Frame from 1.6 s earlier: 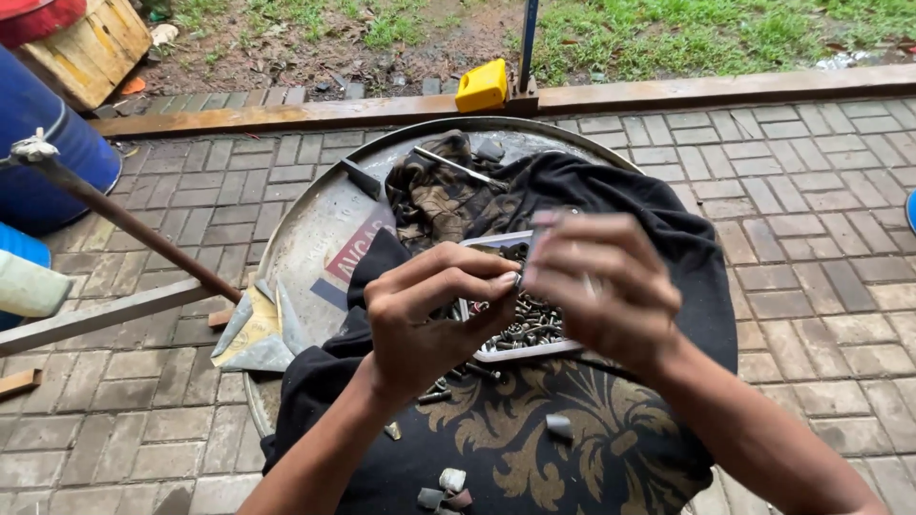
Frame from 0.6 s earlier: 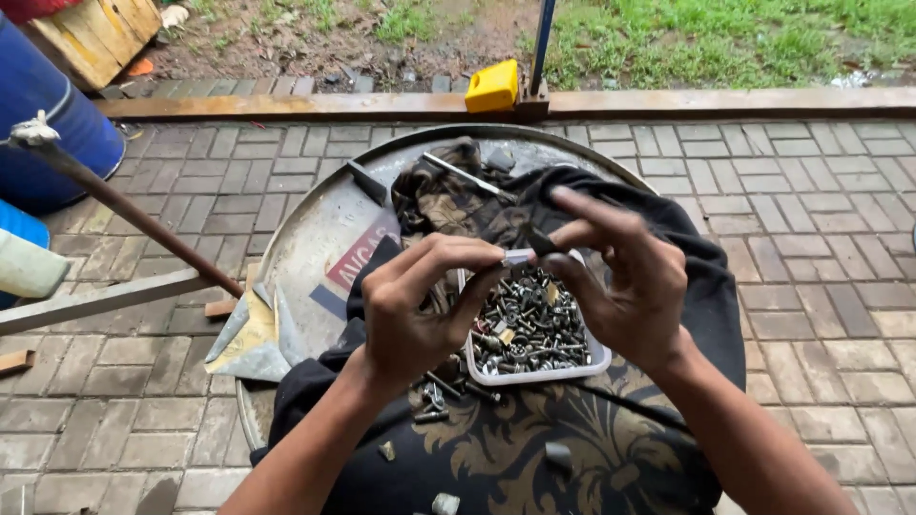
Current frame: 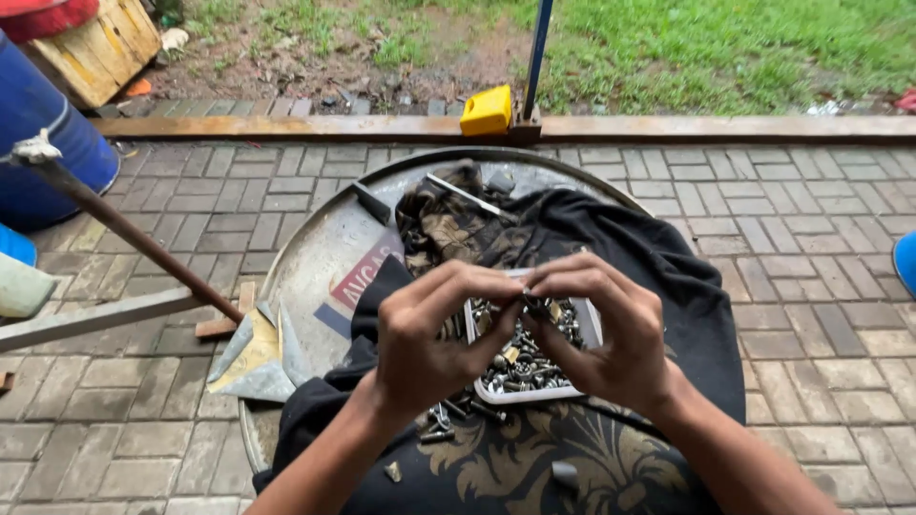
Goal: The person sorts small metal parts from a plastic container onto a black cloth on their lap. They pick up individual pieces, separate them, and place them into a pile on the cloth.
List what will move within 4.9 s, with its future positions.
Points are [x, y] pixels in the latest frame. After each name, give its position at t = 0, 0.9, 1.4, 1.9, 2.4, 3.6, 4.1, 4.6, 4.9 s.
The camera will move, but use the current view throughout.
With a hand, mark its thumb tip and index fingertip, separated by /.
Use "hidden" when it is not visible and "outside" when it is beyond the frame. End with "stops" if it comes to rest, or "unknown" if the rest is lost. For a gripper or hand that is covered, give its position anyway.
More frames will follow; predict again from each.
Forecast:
steel hex nut: [525, 298] [523, 267] [524, 279] stops
gray sandpaper piece: [538, 303] [542, 240] hidden hidden hidden hidden hidden hidden hidden
left hand: [522, 299]/[524, 293] [525, 278]/[515, 277] [527, 296]/[516, 300] [528, 296]/[514, 300] [528, 293]/[517, 297] [529, 305]/[516, 300] [532, 308]/[518, 303] [529, 304]/[514, 308] [526, 302]/[513, 308]
right hand: [517, 312]/[526, 297] [548, 257]/[550, 251] [543, 294]/[538, 282] [545, 294]/[534, 285] [549, 295]/[533, 284] [556, 307]/[526, 302] [559, 313]/[529, 308] [560, 316]/[532, 303] [559, 309]/[533, 289]

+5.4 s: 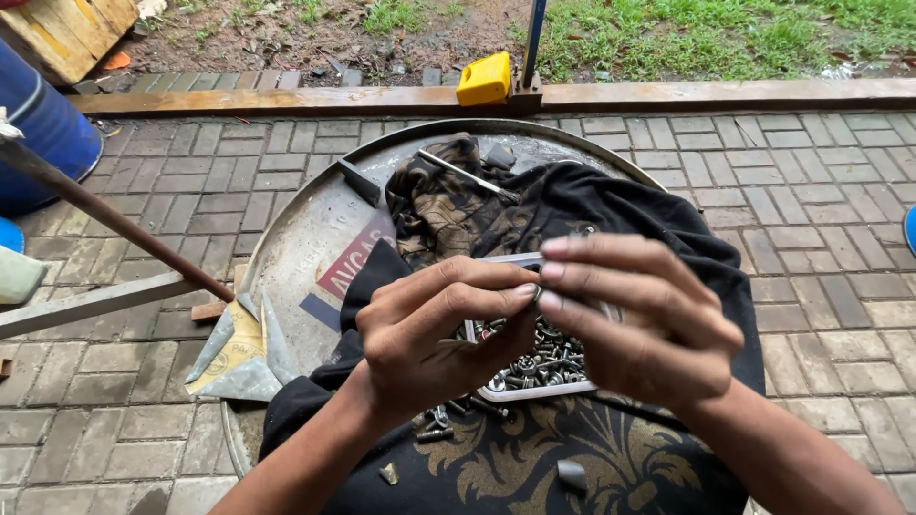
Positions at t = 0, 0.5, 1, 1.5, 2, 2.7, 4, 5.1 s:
clear plastic container of bolts and screws: [541, 328] [541, 328] [541, 328] [541, 328] [541, 328] [541, 328] [542, 326] [612, 304]
steel hex nut: [537, 292] [522, 277] [537, 281] [528, 301] [509, 358] [487, 425] stops
gray sandpaper piece: hidden hidden [581, 216] [567, 210] [554, 217] [518, 262] [483, 281] hidden
left hand: [535, 310]/[523, 306] [527, 287]/[507, 280] [533, 293]/[529, 278] [526, 315]/[525, 307] [479, 393]/[485, 386] [515, 291]/[523, 270] [487, 280]/[486, 263] [492, 341]/[490, 333]
right hand: [578, 315]/[539, 304] [592, 237]/[585, 234] [577, 217]/[582, 201] [562, 214]/[568, 195] [548, 213]/[550, 207] [517, 274]/[528, 258] [556, 261]/[533, 267] [562, 232]/[561, 211]

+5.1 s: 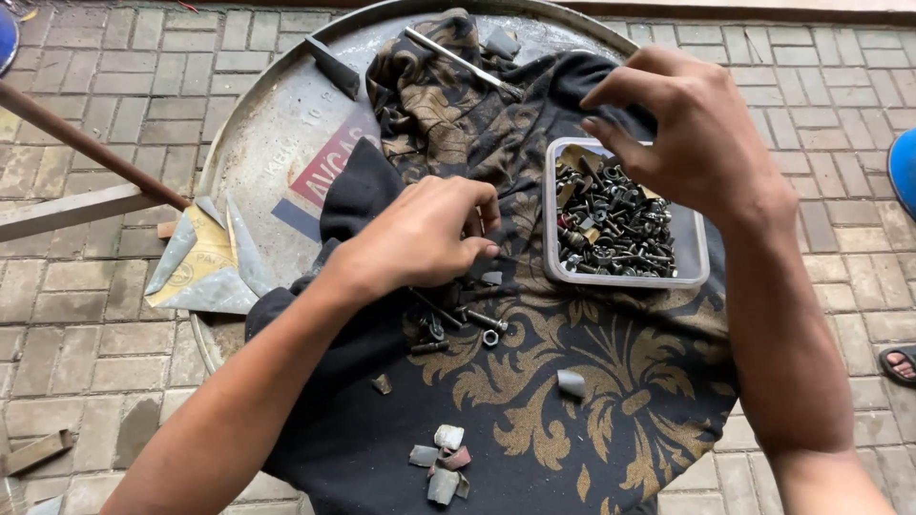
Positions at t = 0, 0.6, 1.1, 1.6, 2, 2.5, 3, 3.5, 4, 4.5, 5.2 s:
gray sandpaper piece: hidden [514, 307] [503, 300] [505, 301] [508, 333] [507, 336] [504, 329] [510, 325] [505, 325] [511, 325] [518, 324]
left hand: [495, 253]/[494, 245] [504, 303]/[503, 296] [500, 298]/[490, 284] [511, 322]/[492, 293] [514, 332]/[505, 311] [500, 313]/[472, 284] [485, 343]/[464, 299] [478, 314]/[479, 301] [500, 313]/[473, 292] [503, 323]/[484, 288] [506, 327]/[504, 313]
right hand: [583, 127]/[584, 102] [543, 262]/[540, 251] [557, 431]/[529, 340] [551, 336]/[603, 347] [550, 336]/[574, 334] [522, 310]/[527, 305] [541, 307]/[523, 291] [544, 296]/[513, 280] [537, 364]/[512, 324] [552, 289]/[569, 294] [613, 175]/[621, 173]

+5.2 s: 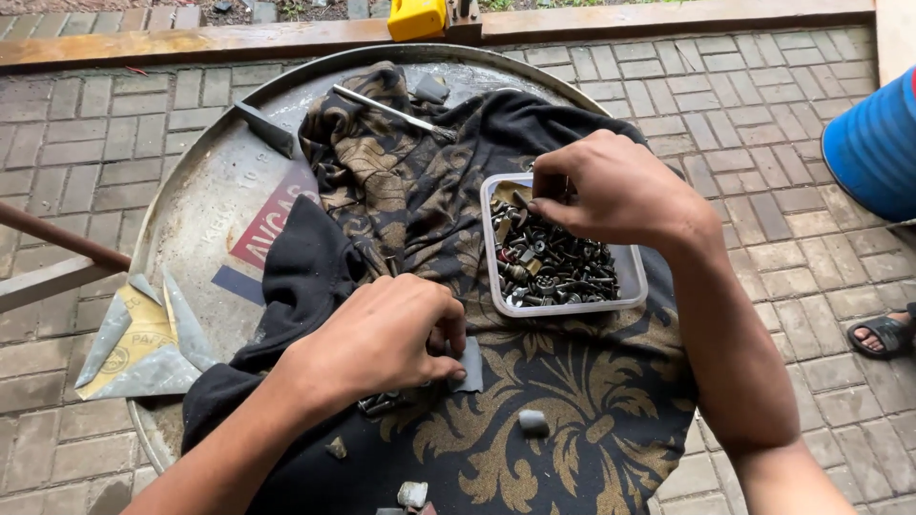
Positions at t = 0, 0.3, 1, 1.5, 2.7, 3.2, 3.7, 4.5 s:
left hand: [454, 370]/[451, 356] [457, 372]/[452, 352] [464, 379]/[451, 354] [463, 375]/[454, 352] [454, 371]/[432, 345] [456, 373]/[432, 341] [455, 385]/[430, 323] [434, 339]/[434, 327]
right hand: [541, 207]/[548, 203] [555, 213]/[551, 204] [554, 252]/[551, 243] [543, 262]/[555, 242] [541, 253]/[543, 241] [549, 255]/[555, 252] [512, 303]/[496, 309] [490, 360]/[464, 367]

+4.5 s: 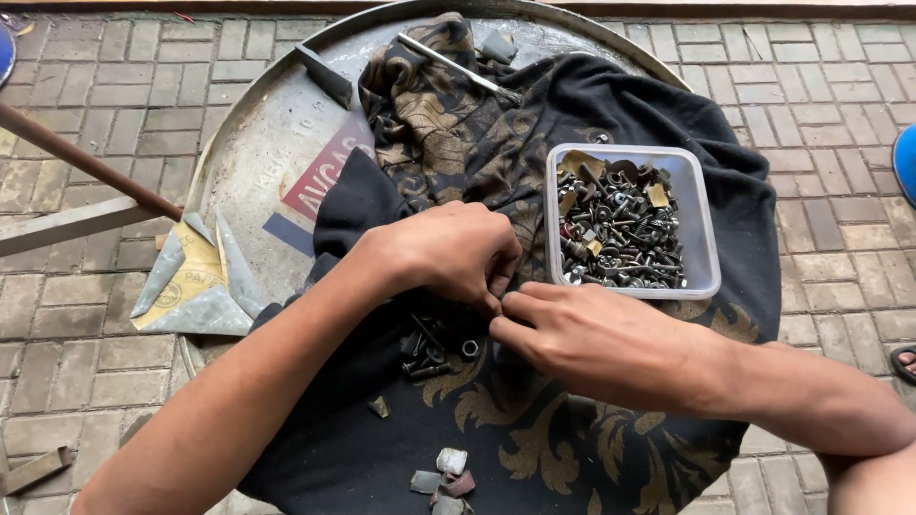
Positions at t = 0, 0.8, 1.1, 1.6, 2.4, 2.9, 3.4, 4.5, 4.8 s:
clear plastic container of bolts and screws: [633, 222] [633, 222] [633, 219] [547, 147] [537, 149] stops
left hand: [485, 306]/[486, 295] [535, 240]/[534, 233] [570, 204]/[545, 208] [490, 171]/[445, 174] [497, 294]/[464, 262] [495, 302]/[465, 260] [496, 303]/[464, 271] stops
right hand: [544, 334]/[516, 338] [537, 337]/[518, 337] [538, 337]/[526, 343] [536, 326]/[517, 332] [512, 336]/[518, 328] [520, 334]/[522, 325] [524, 337]/[526, 321] [521, 336]/[520, 328] [524, 321]/[529, 313]

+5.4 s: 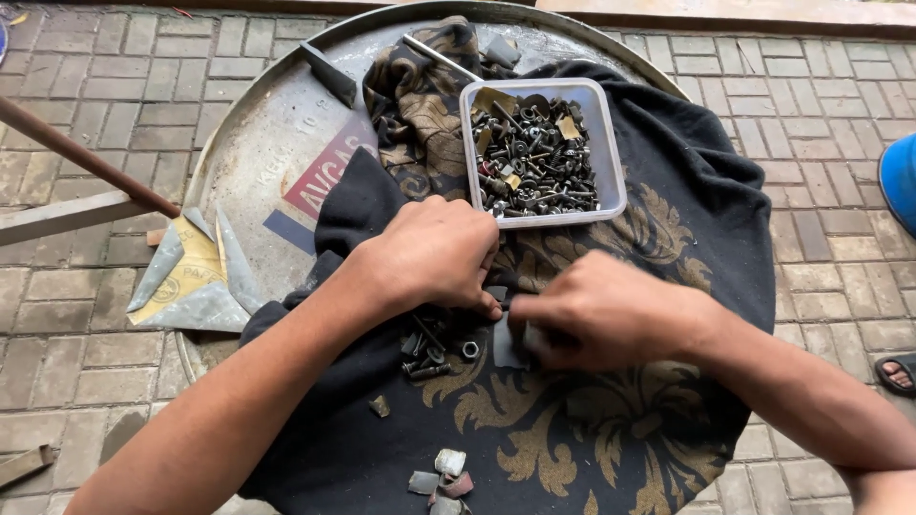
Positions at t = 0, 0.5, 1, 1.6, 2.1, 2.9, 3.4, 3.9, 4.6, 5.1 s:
gray sandpaper piece: [510, 345] [510, 345] [510, 345] [510, 345] [506, 339] [504, 332] [508, 338] [513, 342] [515, 318] [516, 315]
left hand: [497, 305]/[469, 279] [494, 296]/[470, 283] [491, 288]/[470, 278] [479, 295]/[469, 288] [501, 367]/[498, 318] [489, 356]/[494, 298] [486, 356]/[500, 304] [493, 358]/[494, 310] [497, 359]/[482, 310] [500, 355]/[480, 314]
right hand: [533, 339]/[532, 331] [512, 327]/[510, 320] [514, 334]/[513, 329] [521, 329]/[540, 321] [530, 337]/[545, 335] [530, 348]/[535, 342] [532, 335]/[542, 327] [525, 328]/[541, 326] [511, 348]/[532, 348] [514, 344]/[535, 343]

